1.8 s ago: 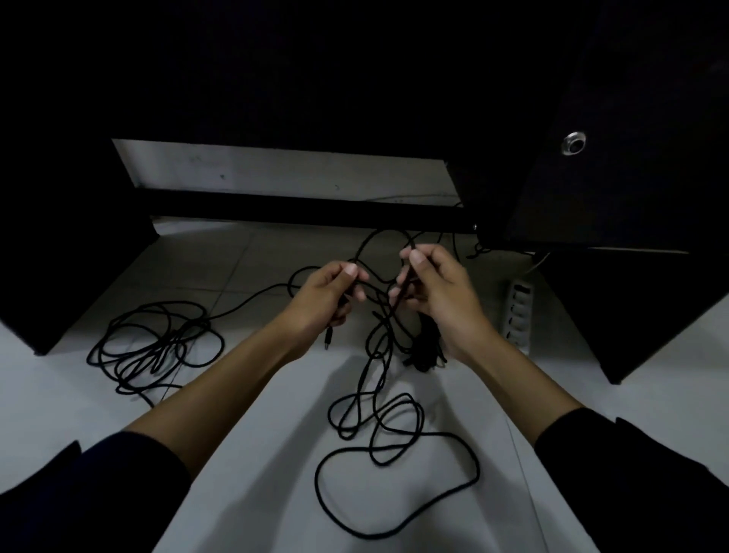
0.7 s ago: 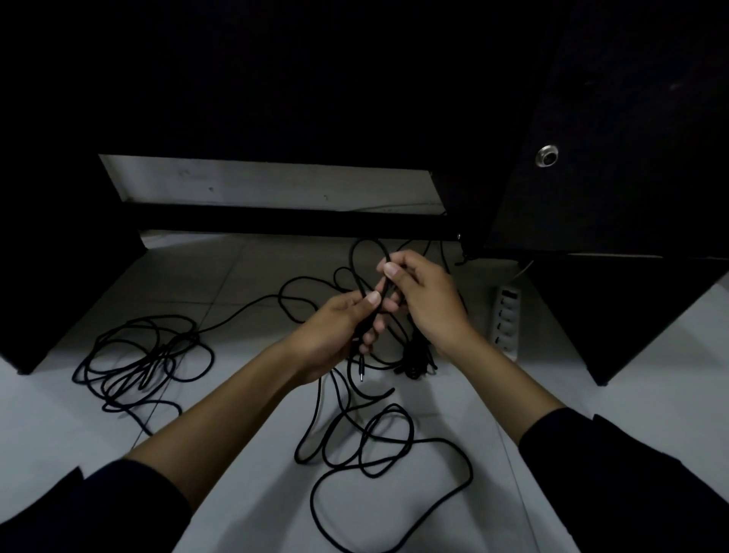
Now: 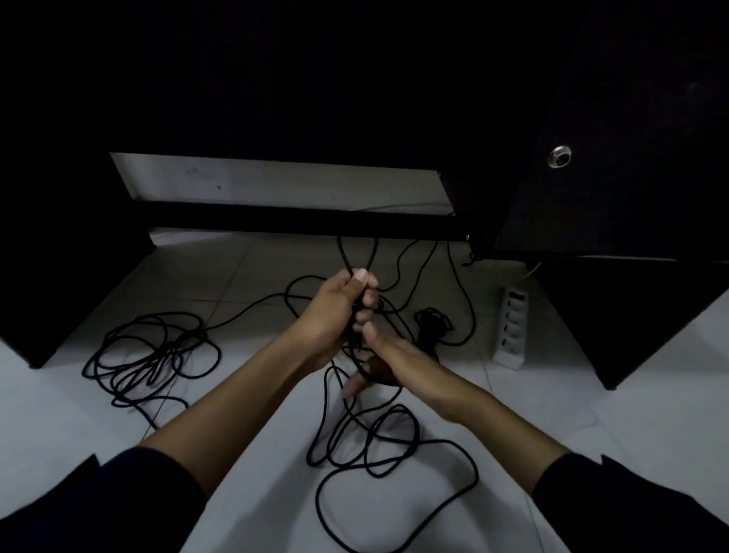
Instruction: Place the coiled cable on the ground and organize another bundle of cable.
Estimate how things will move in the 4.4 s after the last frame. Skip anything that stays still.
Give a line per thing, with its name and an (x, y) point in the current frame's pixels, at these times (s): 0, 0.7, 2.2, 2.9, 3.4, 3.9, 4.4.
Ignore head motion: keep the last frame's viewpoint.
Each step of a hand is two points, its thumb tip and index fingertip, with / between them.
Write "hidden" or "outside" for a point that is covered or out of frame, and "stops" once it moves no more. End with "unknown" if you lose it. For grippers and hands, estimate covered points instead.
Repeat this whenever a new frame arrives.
black audio cable: (354, 325) (356, 337) (377, 324) (380, 328) (358, 327) (340, 317) (360, 318)
left hand: (363, 271)/(376, 285) (361, 295)/(370, 316) (383, 304)/(388, 327) (394, 320)/(391, 350) (373, 286)/(375, 311) (353, 277)/(354, 301) (374, 301)/(378, 325)
right hand: (362, 323)/(340, 342) (377, 328)/(387, 318) (405, 265)/(400, 264) (399, 268)/(399, 251) (378, 321)/(341, 350) (375, 373)/(376, 384) (364, 338)/(378, 331)

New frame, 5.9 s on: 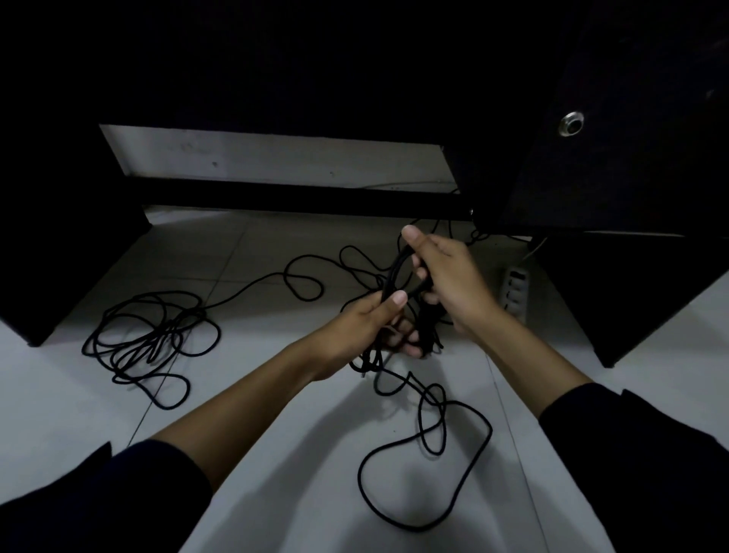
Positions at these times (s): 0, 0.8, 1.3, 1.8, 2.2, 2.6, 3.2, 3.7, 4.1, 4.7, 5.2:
black audio cable: (387, 299) (369, 293) (350, 285) (371, 288) (363, 282) (375, 285) (382, 294) (377, 289) (366, 277) (353, 279) (329, 265)
left hand: (408, 293)/(415, 316) (385, 265)/(387, 287) (365, 266)/(363, 288) (387, 279)/(387, 307) (386, 277)/(377, 301) (400, 295)/(381, 309) (416, 313)/(409, 304) (421, 298)/(415, 302) (397, 272)/(406, 275) (376, 267)/(374, 281) (346, 248)/(350, 258)
right hand: (407, 227)/(414, 262) (387, 286)/(353, 318) (394, 337)/(400, 345) (364, 316)/(387, 294) (405, 294)/(413, 288) (393, 245)/(408, 248) (392, 234)/(395, 242) (391, 221)/(386, 237) (390, 247)/(374, 259) (376, 325)/(381, 318) (408, 409)/(415, 399)

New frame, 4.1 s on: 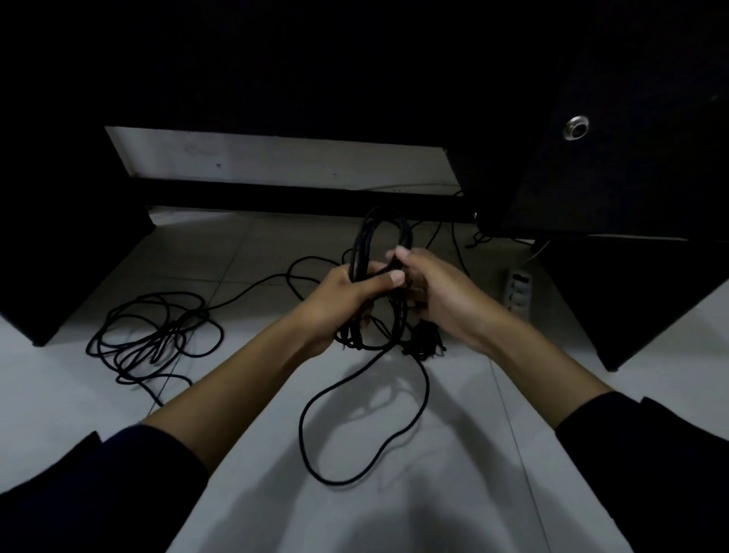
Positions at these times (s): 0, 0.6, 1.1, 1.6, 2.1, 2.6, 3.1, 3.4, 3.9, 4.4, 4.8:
black audio cable: (370, 279) (357, 282) (332, 268) (350, 271) (325, 258) (363, 263) (377, 267) (384, 261) (420, 248) (420, 266) (408, 279)
left hand: (401, 275)/(410, 278) (380, 270)/(378, 284) (350, 250)/(354, 260) (374, 265)/(375, 277) (340, 240)/(345, 254) (381, 257)/(388, 269) (405, 275)/(408, 276) (402, 272)/(402, 290) (389, 334)/(384, 352) (398, 300)/(391, 296) (406, 281)/(394, 243)
right hand: (394, 250)/(377, 261) (379, 328)/(385, 320) (411, 411)/(418, 402) (379, 287)/(381, 257) (407, 378)/(406, 375) (383, 233)/(354, 255) (368, 229)/(343, 250) (376, 221)/(360, 247) (419, 201)/(410, 219) (398, 235)/(392, 258) (388, 259)/(379, 285)

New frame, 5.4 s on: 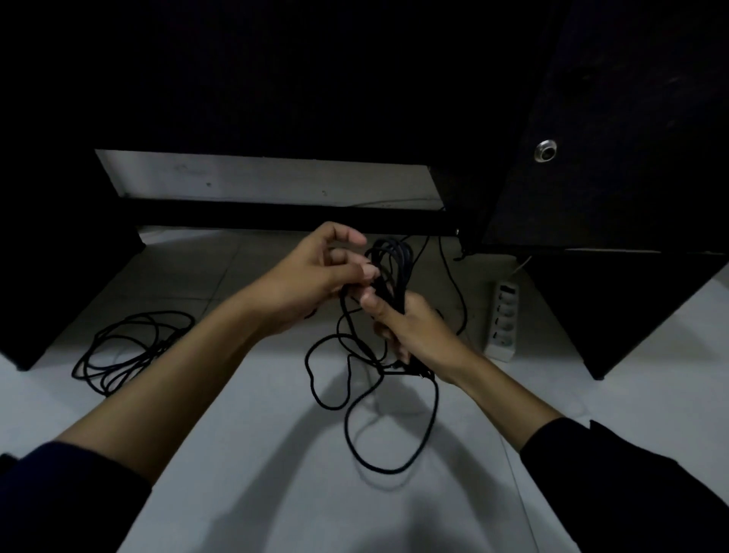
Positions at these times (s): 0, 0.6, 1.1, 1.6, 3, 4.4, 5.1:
black audio cable: (394, 299) (384, 305) (395, 301) (422, 278) (447, 279) (440, 270) (405, 296)
left hand: (370, 270)/(365, 246) (385, 248)/(366, 240) (368, 246)/(364, 246) (345, 322)/(337, 340) (364, 393)/(361, 384) (383, 347)/(396, 338) (427, 348)/(397, 281)
right hand: (362, 293)/(354, 306) (343, 310)/(345, 313) (367, 282)/(358, 294) (398, 247)/(394, 267) (439, 221)/(432, 238) (420, 230)/(415, 249) (382, 297)/(379, 302)

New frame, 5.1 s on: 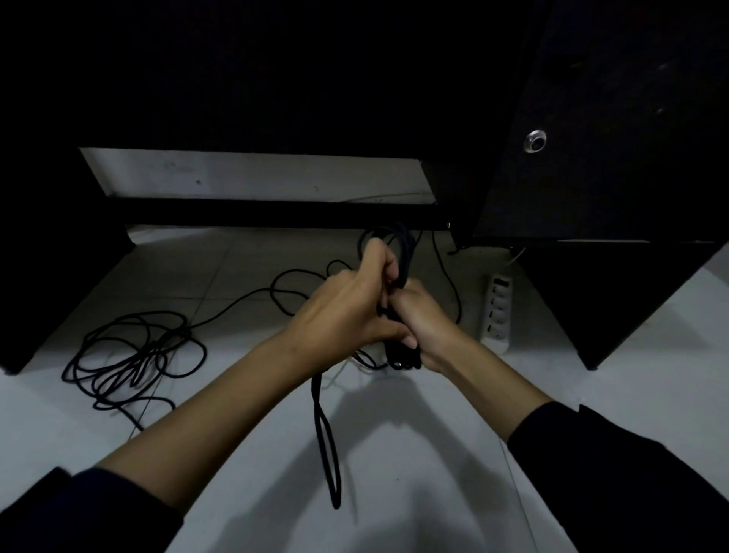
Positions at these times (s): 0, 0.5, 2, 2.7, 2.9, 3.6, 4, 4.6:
black audio cable: (396, 291) (395, 298) (400, 317) (403, 303) (411, 288) (412, 275) (426, 260) (416, 268)
left hand: (420, 342)/(388, 276) (379, 330)/(365, 277) (325, 289)/(317, 279) (320, 300)/(347, 262) (337, 308)/(351, 299) (330, 329)/(364, 301) (336, 335)/(347, 312) (362, 346)/(369, 311)
right hand: (373, 292)/(371, 297) (363, 287)/(368, 308) (365, 308)/(391, 336) (371, 283)/(389, 316) (384, 263)/(386, 295) (378, 257)/(370, 272) (398, 236)/(389, 254) (383, 245)/(377, 266)

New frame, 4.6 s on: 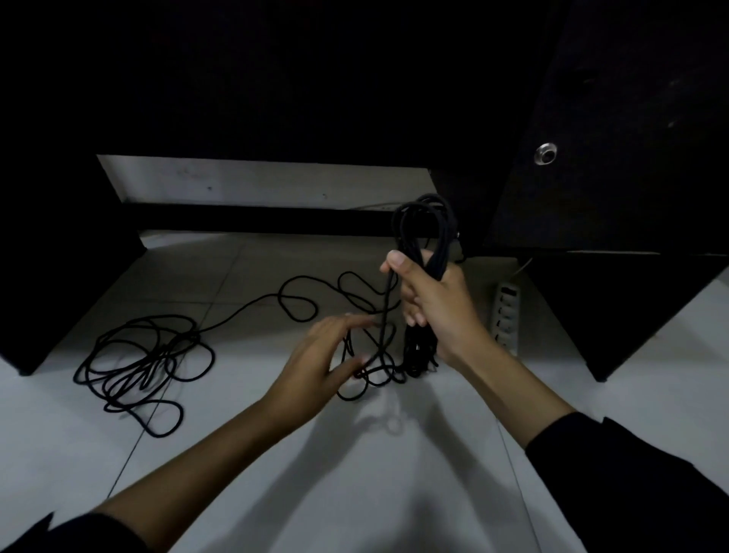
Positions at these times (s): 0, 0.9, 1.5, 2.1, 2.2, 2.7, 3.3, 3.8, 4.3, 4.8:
black audio cable: (426, 277) (415, 283) (433, 269) (435, 266) (438, 264) (439, 264) (415, 286) (406, 294) (397, 293) (401, 309)
left hand: (371, 354)/(378, 320) (388, 303)/(393, 296) (387, 358)/(390, 345) (378, 382)/(364, 385) (372, 384)/(364, 385) (342, 353)/(351, 355) (358, 297)/(349, 300) (364, 295)/(365, 303) (382, 341)/(381, 329) (357, 287)/(354, 292)
right hand: (394, 254)/(387, 275) (384, 267)/(377, 279) (411, 236)/(398, 249) (418, 227)/(407, 246) (423, 223)/(413, 243) (419, 226)/(409, 246) (383, 262)/(380, 283) (383, 264)/(377, 288) (370, 273)/(363, 297) (377, 295)/(382, 326)

